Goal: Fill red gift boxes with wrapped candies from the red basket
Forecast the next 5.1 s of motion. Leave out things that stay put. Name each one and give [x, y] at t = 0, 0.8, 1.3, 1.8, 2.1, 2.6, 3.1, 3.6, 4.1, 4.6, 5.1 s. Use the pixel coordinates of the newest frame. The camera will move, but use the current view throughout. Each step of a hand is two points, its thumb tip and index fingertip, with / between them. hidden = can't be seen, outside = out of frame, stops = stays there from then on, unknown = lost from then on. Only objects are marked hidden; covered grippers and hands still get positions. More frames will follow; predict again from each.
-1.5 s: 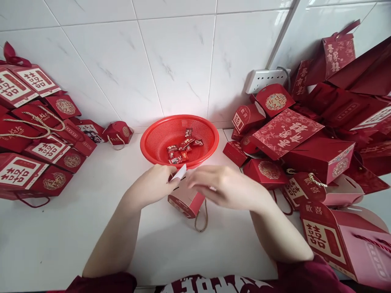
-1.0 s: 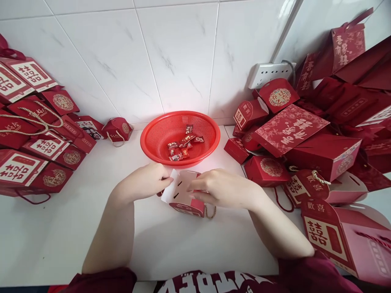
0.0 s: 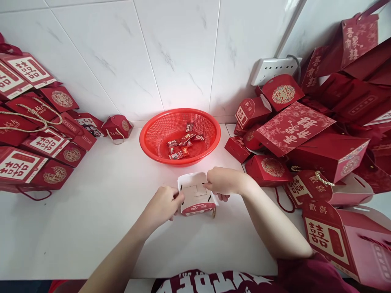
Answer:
small red gift box with white flaps and rope handles: [197, 196] [194, 195] [194, 195] [194, 195] [194, 195] [194, 195] [194, 195] [194, 195] [194, 195] [190, 188] [186, 184]
white and red square snack packet: hidden hidden [188, 133] [184, 135] [188, 162] [193, 154] [195, 156] [195, 156] [192, 181] [187, 185] [187, 185]
left hand: [183, 193]/[176, 208] [173, 138]/[166, 146] [193, 138]/[190, 135] [194, 139]/[190, 139] [199, 172]/[191, 171] [195, 167]/[192, 167] [197, 169]/[191, 170] [182, 153]/[181, 168] [180, 175]/[169, 182] [177, 167]/[174, 174] [180, 143]/[180, 140]
right hand: [206, 187]/[215, 196] [218, 172]/[221, 174] [227, 167]/[226, 164] [219, 163]/[220, 163] [206, 164]/[209, 166] [202, 156]/[206, 161] [202, 158]/[207, 165] [199, 160]/[203, 162] [201, 175]/[189, 173] [209, 170]/[201, 171] [220, 161]/[216, 157]

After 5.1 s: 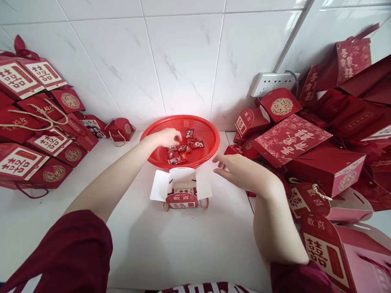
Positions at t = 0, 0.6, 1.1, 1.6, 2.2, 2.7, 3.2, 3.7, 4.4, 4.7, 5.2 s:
red wrapped candy: hidden hidden hidden [171, 144] [192, 154] [194, 158] [194, 160] [193, 163] [192, 161] [189, 189] [189, 189]
left hand: [179, 149]/[180, 146] [179, 162]/[175, 157] [178, 167]/[170, 165] [179, 145]/[177, 143] [188, 150]/[185, 145] [188, 155]/[185, 157] [188, 157]/[185, 160] [192, 158]/[192, 160] [185, 153]/[186, 161] [180, 162]/[182, 161] [177, 162]/[179, 159]
right hand: [217, 169]/[213, 165] [221, 165]/[217, 161] [222, 165]/[218, 161] [220, 165]/[217, 162] [197, 150]/[197, 158] [197, 153]/[200, 162] [198, 156]/[201, 165] [197, 159]/[200, 167] [197, 159]/[201, 167] [199, 172]/[197, 178] [208, 173]/[203, 174]

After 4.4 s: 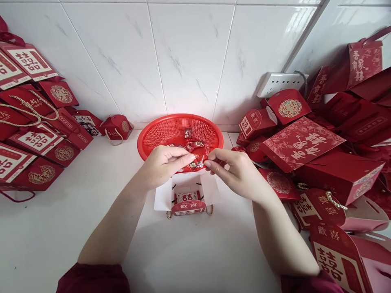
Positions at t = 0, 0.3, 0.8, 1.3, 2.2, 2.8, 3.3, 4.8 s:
red wrapped candy: [197, 163] [193, 193] stops
red floral gift box: hidden hidden hidden hidden hidden [11, 225] [11, 225] [93, 171]
left hand: [195, 155]/[194, 165] [187, 165]/[189, 164] [183, 164]/[184, 161] [182, 165]/[187, 159] [194, 154]/[188, 152] [191, 152]/[197, 150] [175, 159]/[177, 156] [78, 160]/[71, 164]
right hand: [208, 162]/[212, 172] [207, 176]/[204, 182] [217, 178]/[211, 178] [222, 174]/[216, 169] [225, 172]/[219, 167] [225, 170]/[219, 164] [224, 169]/[220, 164] [220, 173]/[216, 170]

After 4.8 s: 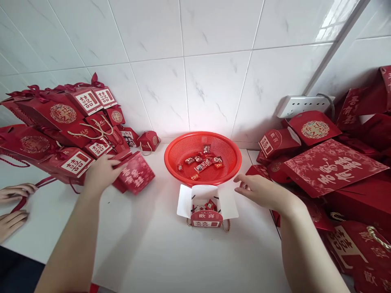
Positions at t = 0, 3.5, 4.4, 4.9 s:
red floral gift box: [134, 173] hidden [170, 137] [170, 137]
right hand: [238, 187]/[234, 184] [249, 181]/[245, 178] [299, 168]/[299, 164] [275, 164]/[273, 164]

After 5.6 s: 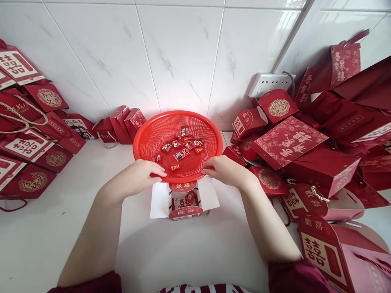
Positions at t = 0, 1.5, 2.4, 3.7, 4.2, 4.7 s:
small red gift box with white flaps and rope handles: [185, 200] [182, 205] [186, 219] [181, 210] stops
left hand: [162, 178]/[169, 177] [182, 178]/[173, 190] [184, 181]/[178, 189] [178, 159]/[175, 162] [184, 147]/[184, 141] [180, 145]/[178, 141]
right hand: [204, 170]/[209, 177] [192, 179]/[193, 181] [194, 183]/[200, 190] [216, 165]/[212, 161] [202, 170]/[206, 172] [204, 170]/[206, 172]

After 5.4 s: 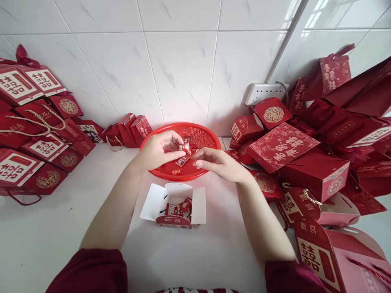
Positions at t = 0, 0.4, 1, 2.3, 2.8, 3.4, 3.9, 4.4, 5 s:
small red gift box with white flaps and rope handles: [176, 208] [176, 208] [177, 205] [177, 217] stops
red wrapped candy: [186, 148] [189, 169] [205, 159] hidden hidden hidden hidden hidden hidden
left hand: [185, 153]/[182, 146] [187, 187]/[186, 174] [177, 191]/[174, 197] [166, 157]/[167, 157] [166, 166]/[167, 156] [173, 169]/[181, 159] [173, 172]/[174, 170] [183, 160]/[177, 164] [180, 177]/[180, 171]
right hand: [196, 168]/[193, 163] [188, 174]/[190, 171] [201, 163]/[203, 159] [210, 157]/[206, 156] [214, 157]/[211, 157] [211, 160]/[207, 160] [211, 161]/[206, 161] [204, 165]/[202, 167] [203, 167]/[202, 169]

